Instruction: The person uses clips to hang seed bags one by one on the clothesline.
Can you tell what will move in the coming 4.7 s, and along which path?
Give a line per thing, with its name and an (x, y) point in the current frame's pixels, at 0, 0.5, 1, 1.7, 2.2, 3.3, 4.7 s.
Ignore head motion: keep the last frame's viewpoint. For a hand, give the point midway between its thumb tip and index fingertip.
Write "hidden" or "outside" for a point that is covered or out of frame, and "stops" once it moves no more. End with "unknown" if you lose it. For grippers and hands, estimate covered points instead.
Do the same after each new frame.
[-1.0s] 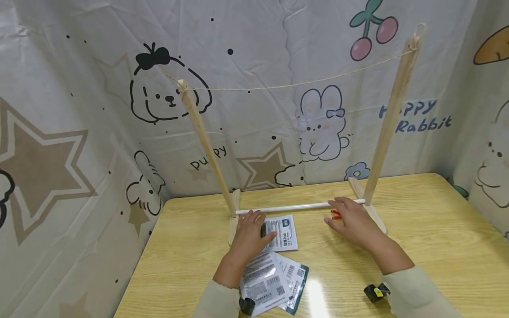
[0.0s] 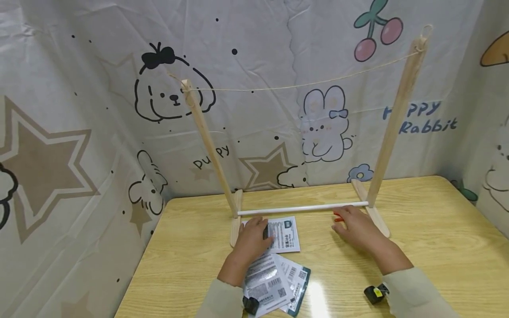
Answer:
white seed packet with clear window: (272, 236) (272, 236) (274, 237) (276, 240) (276, 244) (275, 239) (274, 223)
left hand: (269, 226) (269, 228) (269, 229) (271, 228) (267, 227) (265, 222) (261, 212)

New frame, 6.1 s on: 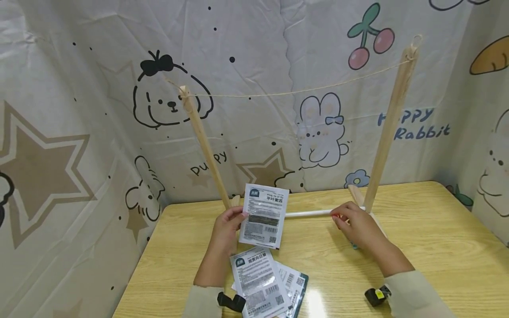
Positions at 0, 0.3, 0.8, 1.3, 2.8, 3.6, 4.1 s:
white seed packet with clear window: (264, 216) (262, 214) (258, 210) (257, 207) (254, 202) (250, 195) (248, 191)
left hand: (248, 210) (245, 207) (241, 205) (240, 203) (236, 198) (232, 192) (229, 189)
right hand: (329, 215) (330, 215) (328, 214) (327, 214) (328, 209) (330, 204) (330, 204)

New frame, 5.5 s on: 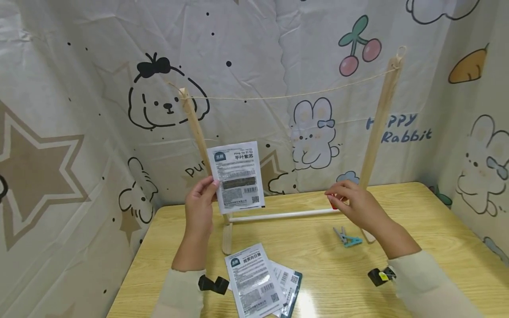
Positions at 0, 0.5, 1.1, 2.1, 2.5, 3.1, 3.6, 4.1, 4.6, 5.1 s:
white seed packet with clear window: (237, 178) (235, 174) (232, 168) (230, 162) (230, 159) (228, 155) (227, 150) (226, 146) stops
red plastic clip: (334, 203) (336, 202) (336, 199) (342, 192) (345, 188) (345, 181) (339, 174) (331, 166) (322, 154) (320, 138)
left hand: (218, 179) (216, 175) (212, 168) (210, 162) (210, 160) (208, 156) (207, 152) (206, 149) stops
right hand: (326, 197) (327, 195) (328, 193) (336, 187) (337, 184) (338, 179) (332, 173) (325, 165) (317, 154) (315, 139)

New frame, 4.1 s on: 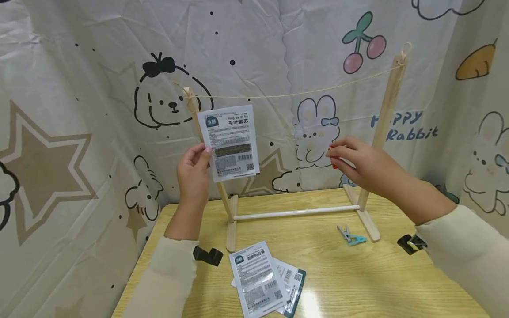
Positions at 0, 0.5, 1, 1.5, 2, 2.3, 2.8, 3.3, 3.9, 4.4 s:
red plastic clip: (335, 163) (326, 152) (323, 136) (315, 126) (304, 117) (295, 111) (282, 98) (267, 91) (254, 85) (243, 84)
right hand: (328, 162) (321, 152) (318, 137) (311, 124) (301, 113) (292, 106) (281, 91) (267, 83) (252, 76) (240, 75)

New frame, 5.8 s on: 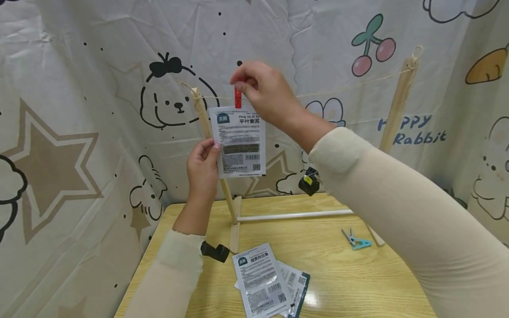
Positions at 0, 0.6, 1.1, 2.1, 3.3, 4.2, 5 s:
left hand: (220, 142) (221, 141) (221, 142) (220, 145) (218, 147) (225, 153) (228, 158)
right hand: (235, 86) (235, 92) (233, 94) (234, 98) (251, 93) (264, 104) (283, 113)

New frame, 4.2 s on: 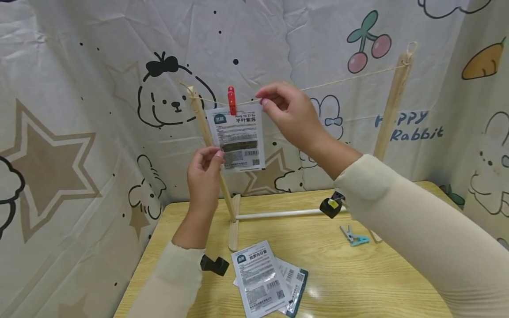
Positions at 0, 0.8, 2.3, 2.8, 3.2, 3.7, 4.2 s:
left hand: (221, 151) (224, 156) (230, 164) (232, 167) (231, 169) (232, 173) (234, 176)
right hand: (259, 102) (278, 110) (300, 130) (306, 135) (310, 139) (314, 145) (316, 150)

